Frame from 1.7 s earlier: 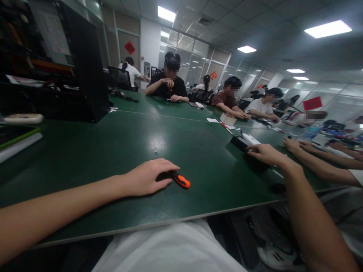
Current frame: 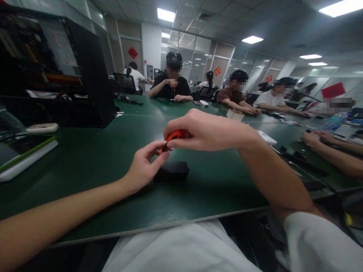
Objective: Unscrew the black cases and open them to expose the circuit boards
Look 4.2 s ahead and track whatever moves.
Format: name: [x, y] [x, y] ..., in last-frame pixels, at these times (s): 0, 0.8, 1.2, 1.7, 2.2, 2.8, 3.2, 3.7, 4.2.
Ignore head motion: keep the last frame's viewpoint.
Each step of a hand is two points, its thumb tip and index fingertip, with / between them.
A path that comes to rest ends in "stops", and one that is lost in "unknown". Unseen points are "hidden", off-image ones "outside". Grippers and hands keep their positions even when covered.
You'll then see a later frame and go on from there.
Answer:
orange and black screwdriver: [170, 141] [181, 141] [178, 143] [173, 147] [174, 147] [172, 144] stops
left hand: [170, 154]/[172, 145] [174, 177]/[178, 163] [175, 177]/[178, 164] [177, 174]/[180, 162] [173, 163]/[176, 166] [171, 161]/[174, 166] [171, 161]/[171, 167] [171, 161]/[175, 163] [172, 161]/[175, 162]
right hand: [171, 145]/[171, 144] [184, 135]/[180, 137] [182, 137]/[177, 139] [171, 142]/[165, 149] [170, 143]/[171, 140] [173, 132]/[172, 131] [173, 131]/[167, 127] [172, 131]/[165, 127] [175, 128]/[167, 130]

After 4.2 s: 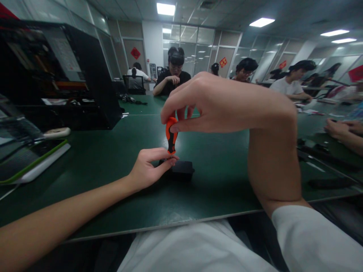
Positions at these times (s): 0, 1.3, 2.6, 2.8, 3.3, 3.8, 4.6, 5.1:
orange and black screwdriver: [171, 144] [190, 135] [186, 138] [186, 137] [188, 138] [186, 137] [186, 139] [195, 142]
left hand: [175, 160]/[178, 161] [183, 172]/[184, 162] stops
right hand: [173, 126]/[166, 128] [193, 126]/[188, 125] [188, 130]/[182, 131] [188, 133]/[182, 132] [189, 133]/[183, 135] [190, 135]/[184, 134] [189, 129]/[184, 132] [191, 135]/[187, 137]

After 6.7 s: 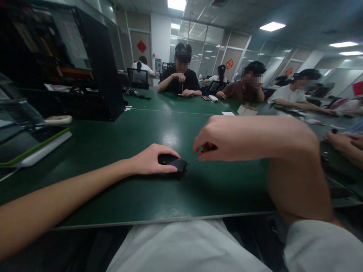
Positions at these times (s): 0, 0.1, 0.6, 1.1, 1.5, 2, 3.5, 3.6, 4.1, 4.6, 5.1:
orange and black screwdriver: [205, 151] [210, 156] [203, 162] [209, 156] [197, 161] hidden [199, 154] [198, 155] [195, 157] [197, 159] [197, 159]
black case with green circuit board: [174, 165] [174, 166] [174, 166] [175, 166] [175, 167] [177, 167] [177, 165] [176, 165] [176, 163] [176, 163] [212, 119]
flat black case lid: [174, 161] [174, 161] [174, 162] [175, 161] [175, 160] [177, 161] [177, 156] [177, 156] [176, 143] [171, 135] [172, 135]
left hand: [177, 171]/[181, 160] [177, 171]/[180, 160] [177, 171]/[180, 160] [177, 170]/[180, 160] [178, 168]/[180, 158] [175, 171]/[181, 155] [176, 156]/[178, 151] [176, 157]/[178, 151] [171, 142]/[175, 145] [171, 140]/[170, 145] [170, 140]/[169, 143]
right hand: [202, 157]/[206, 155] [207, 160]/[211, 162] [199, 169]/[197, 169] [201, 164]/[204, 163] [191, 167]/[187, 165] [190, 162]/[185, 157] [194, 157]/[188, 152] [193, 158]/[188, 153] [193, 159]/[189, 154] [187, 166]/[184, 153] [215, 128]/[214, 111]

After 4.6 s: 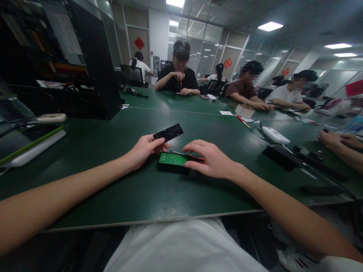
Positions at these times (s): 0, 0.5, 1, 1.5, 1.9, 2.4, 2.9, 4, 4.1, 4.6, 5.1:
black case with green circuit board: [174, 162] [210, 118] [252, 139] stops
flat black case lid: [168, 134] [170, 134] [176, 144] [185, 153] [189, 147] [256, 131] [255, 132] [252, 132] [252, 131] [256, 132] [256, 132]
black rectangular case: [280, 158] [280, 158] [280, 158] [280, 158] [280, 158] [280, 158] [280, 158] [280, 158] [280, 158] [280, 155] [215, 156]
left hand: [169, 139]/[168, 144] [168, 139]/[167, 142] [173, 145]/[172, 148] [177, 152]/[178, 161] [178, 157]/[182, 147] [178, 157]/[183, 154] [177, 157]/[182, 156] [177, 158]/[181, 160] [177, 158]/[181, 160] [176, 157]/[181, 159] [176, 149]/[180, 150]
right hand: [185, 166]/[182, 152] [213, 127]/[212, 110] [251, 133]/[256, 132] [197, 140]/[190, 144] [196, 150]/[190, 145] [256, 129]/[258, 128] [254, 133]/[256, 133] [248, 137]/[249, 132] [248, 136]/[250, 131] [281, 157]/[286, 157] [227, 165]/[229, 160]

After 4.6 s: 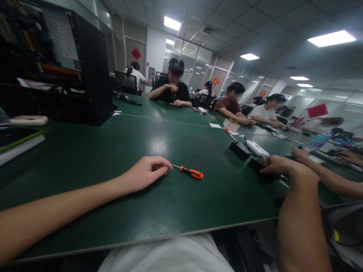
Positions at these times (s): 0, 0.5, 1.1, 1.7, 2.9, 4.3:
orange and black screwdriver: [186, 171] [186, 171] [186, 169] [191, 139] [183, 143] [184, 143]
black rectangular case: [262, 170] [207, 171] [167, 174] stops
left hand: [169, 169]/[173, 171] [168, 160]/[172, 161] [172, 173]/[174, 161] [172, 177]/[175, 166] [172, 176]/[173, 165] [169, 180]/[172, 166]
right hand: [262, 169]/[267, 169] [217, 177]/[218, 172] [187, 183]/[185, 168] [191, 132]/[190, 130] [180, 136]/[177, 140] [184, 141]/[177, 141]

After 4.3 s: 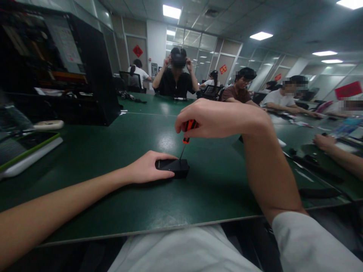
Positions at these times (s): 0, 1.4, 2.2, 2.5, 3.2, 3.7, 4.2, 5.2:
orange and black screwdriver: [187, 136] [176, 142] [178, 142] [177, 141] hidden hidden [202, 149] [197, 159]
right hand: [187, 134]/[181, 135] [175, 142]/[170, 143] [181, 140]/[167, 144] [181, 140]/[168, 144] unknown

